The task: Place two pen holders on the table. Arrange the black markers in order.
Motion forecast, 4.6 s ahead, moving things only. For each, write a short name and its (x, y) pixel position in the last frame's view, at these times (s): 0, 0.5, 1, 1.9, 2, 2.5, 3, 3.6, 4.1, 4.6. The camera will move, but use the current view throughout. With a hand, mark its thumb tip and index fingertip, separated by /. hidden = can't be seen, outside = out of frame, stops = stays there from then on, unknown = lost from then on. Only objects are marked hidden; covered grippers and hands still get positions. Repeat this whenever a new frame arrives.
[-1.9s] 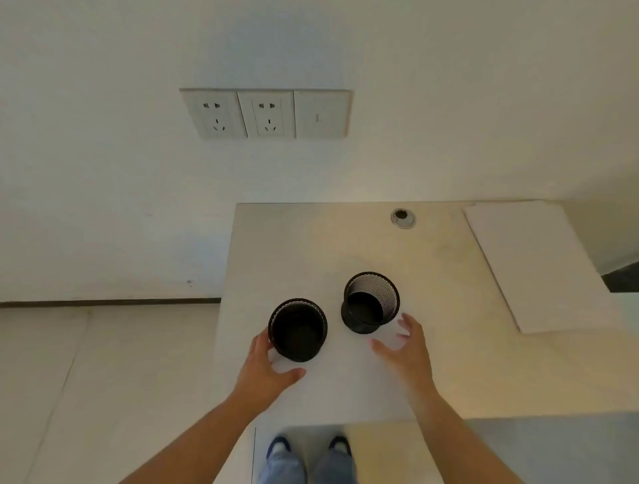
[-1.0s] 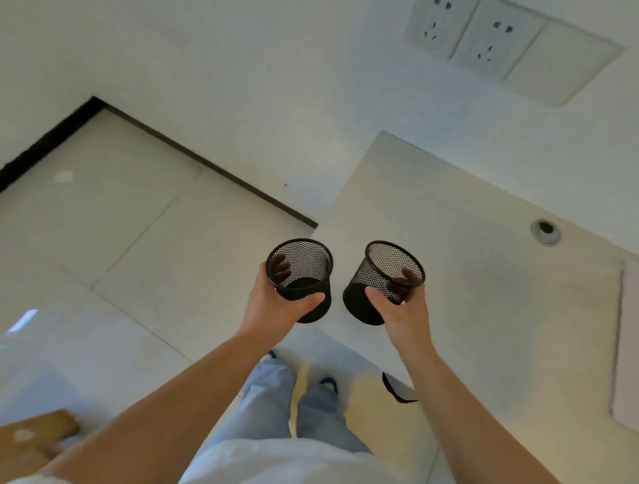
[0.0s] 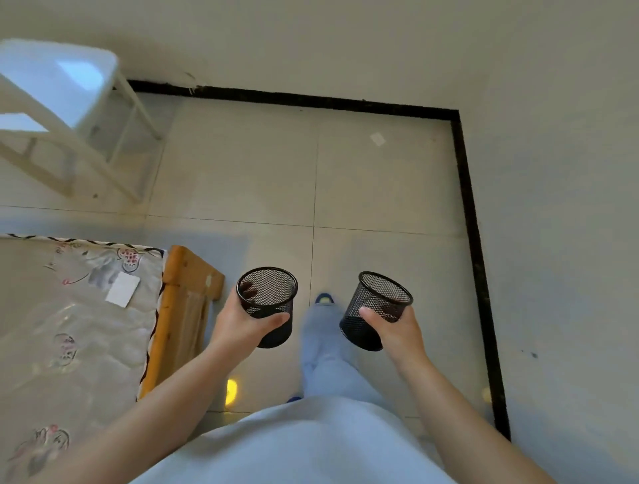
black mesh pen holder: (268, 305) (224, 171) (152, 66) outside outside outside outside outside outside outside
black mesh pen holder: (375, 310) (324, 161) (239, 73) outside outside outside outside outside outside outside
left hand: (285, 313)/(257, 283) (240, 161)/(208, 154) (162, 54)/(134, 43) outside outside outside outside outside outside outside
right hand: (360, 309)/(378, 300) (306, 152)/(325, 144) (214, 53)/(233, 51) outside outside outside outside outside outside outside

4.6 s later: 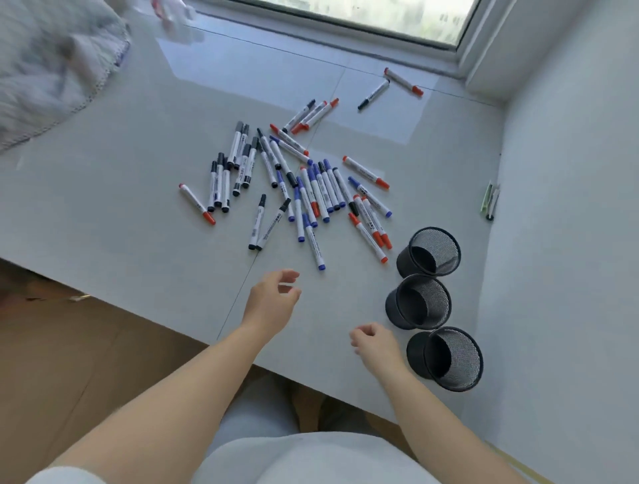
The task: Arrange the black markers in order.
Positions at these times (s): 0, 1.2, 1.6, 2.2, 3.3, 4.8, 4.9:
bunch of three black markers: (220, 184) (219, 183) (218, 175) (150, 186) (122, 215) (123, 229) (123, 229)
pair of black markers: (265, 224) (264, 219) (265, 216) (203, 220) (150, 237) (141, 241) (141, 241)
left hand: (297, 284)/(299, 274) (227, 185)/(205, 177) (216, 180)/(207, 177) (159, 191)/(154, 192) (127, 214)/(119, 214) (220, 144)/(246, 138) (226, 145)/(250, 141)
right hand: (353, 331)/(351, 332) (254, 216)/(283, 205) (262, 219)/(278, 218) (196, 222)/(202, 230) (150, 228)/(169, 232) (240, 171)/(256, 158) (243, 171)/(259, 155)

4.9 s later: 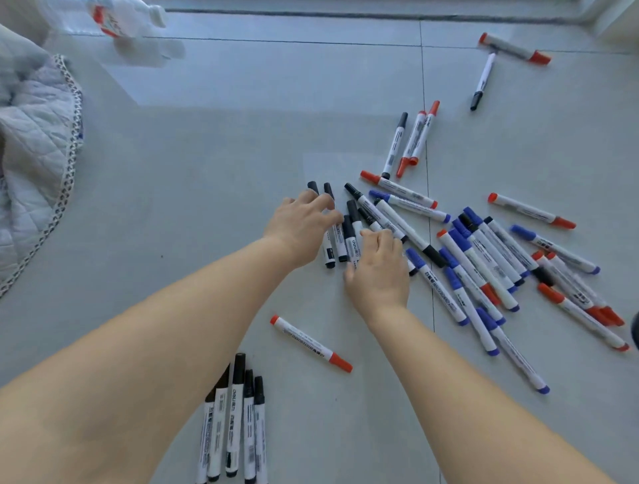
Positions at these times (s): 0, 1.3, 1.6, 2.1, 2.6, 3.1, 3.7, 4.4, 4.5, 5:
pair of black markers: (329, 224) (184, 382) (203, 392) (202, 416) hidden hidden hidden hidden hidden hidden
pair of black markers: (354, 237) (287, 387) (284, 397) (277, 422) stops
bunch of black markers: (373, 214) (373, 214) (373, 214) (373, 214) (373, 214) (373, 214) (372, 226) (418, 193) (446, 200) (486, 241)
bunch of black markers: (409, 232) (409, 232) (409, 232) (409, 232) (409, 232) (409, 232) (399, 227) (521, 236) (520, 234) (582, 230)
left hand: (313, 227)/(344, 208) (184, 390)/(176, 400) (205, 407)/(182, 396) (194, 398)/(174, 379) (315, 289)/(309, 267) (384, 227)/(358, 226) (381, 224)/(356, 221) (418, 197)/(413, 203) (452, 206)/(444, 214) (490, 242)/(483, 241)
right hand: (353, 259)/(366, 227) (289, 422)/(292, 391) (275, 427)/(297, 389) (275, 423)/(299, 385) (413, 340)/(410, 331) (441, 242)/(435, 235) (409, 237)/(413, 231) (521, 246)/(523, 249) (519, 247)/(521, 248) (565, 244)/(565, 247)

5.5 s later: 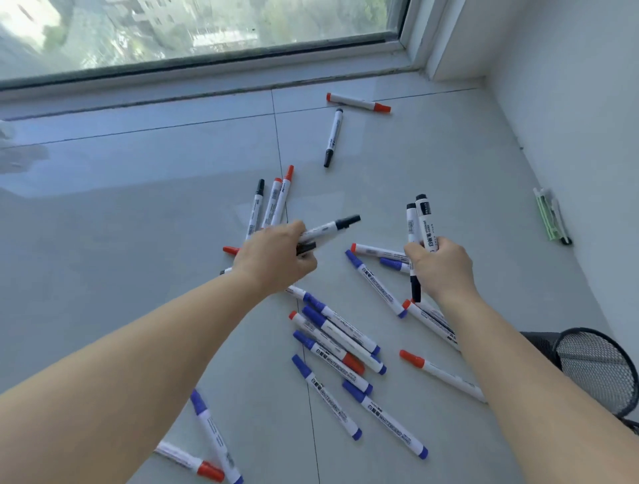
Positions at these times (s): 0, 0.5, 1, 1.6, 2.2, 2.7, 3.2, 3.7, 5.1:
bunch of black markers: (305, 242) (250, 195) (250, 191) (198, 217) outside outside outside outside outside
bunch of black markers: (421, 237) (345, 167) (331, 135) (310, 240) outside outside outside outside outside
left hand: (305, 249)/(296, 246) (258, 207)/(239, 211) (254, 201)/(239, 207) (204, 235)/(192, 241) outside outside outside outside (167, 462)/(174, 425)
right hand: (410, 245)/(417, 258) (330, 177)/(346, 188) (331, 152)/(342, 154) (300, 267)/(305, 269) outside outside outside outside outside/(294, 482)

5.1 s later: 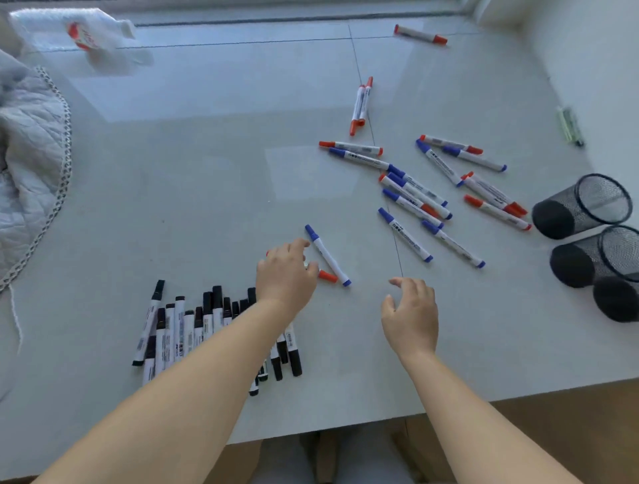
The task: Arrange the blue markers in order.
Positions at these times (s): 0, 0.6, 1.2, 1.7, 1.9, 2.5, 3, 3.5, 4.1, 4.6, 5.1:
bunch of blue markers: (327, 255) (362, 242) (370, 218) (399, 208) (405, 221) (400, 236) (385, 311) (383, 327) (378, 329) (370, 333) (370, 333)
bunch of blue markers: (452, 244) (441, 243) (435, 186) (424, 189) (434, 194) (455, 220) (410, 299) (403, 316) (400, 317) (396, 324) (396, 324)
left hand: (309, 255)/(305, 238) (377, 232)/(354, 225) (375, 224)/(358, 207) (402, 214)/(398, 208) (406, 222)/(402, 214) (403, 242)/(402, 246) (393, 309)/(392, 318) (390, 313)/(368, 300) (380, 301)/(354, 291) (378, 200)/(365, 189) (361, 156)/(361, 150)
right hand: (392, 297)/(392, 280) (448, 252)/(451, 241) (436, 193)/(438, 186) (430, 198)/(435, 192) (439, 204)/(447, 197) (458, 239)/(465, 242) (420, 313)/(423, 316) (422, 312)/(423, 302) (420, 307)/(422, 303) (474, 201)/(467, 203) (474, 159)/(469, 155)

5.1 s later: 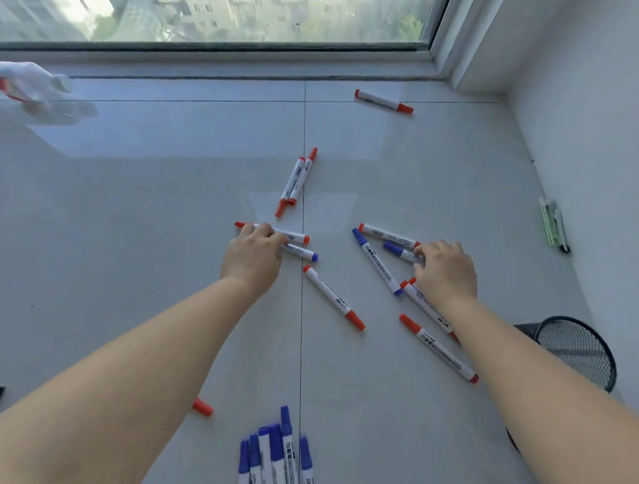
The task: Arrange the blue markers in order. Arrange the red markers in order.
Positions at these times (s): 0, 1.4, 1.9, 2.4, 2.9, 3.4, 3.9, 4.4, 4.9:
blue marker: (287, 247) (229, 463) outside outside outside stops
pair of blue markers: (411, 256) (331, 431) (304, 479) outside outside stops
pair of red markers: (201, 406) (201, 406) (201, 406) (201, 406) (168, 389) (253, 323) (321, 288) (338, 311) (369, 459)
bunch of red markers: (438, 348) (438, 348) (438, 348) (438, 348) (438, 348) (430, 342) (436, 303) (421, 334) (428, 446)
left hand: (278, 246)/(284, 236) (238, 439)/(227, 443) outside/(216, 482) outside/(204, 480) (190, 393)/(182, 369) (232, 336)/(238, 325) (336, 299)/(342, 276) (327, 321)/(318, 319) (365, 447)/(362, 468)
right hand: (421, 259)/(419, 251) (330, 434)/(333, 463) outside outside/(325, 473) (342, 445)/(351, 424) (441, 367)/(443, 349) (444, 321)/(453, 313) (430, 353)/(442, 353) (432, 478)/(441, 481)

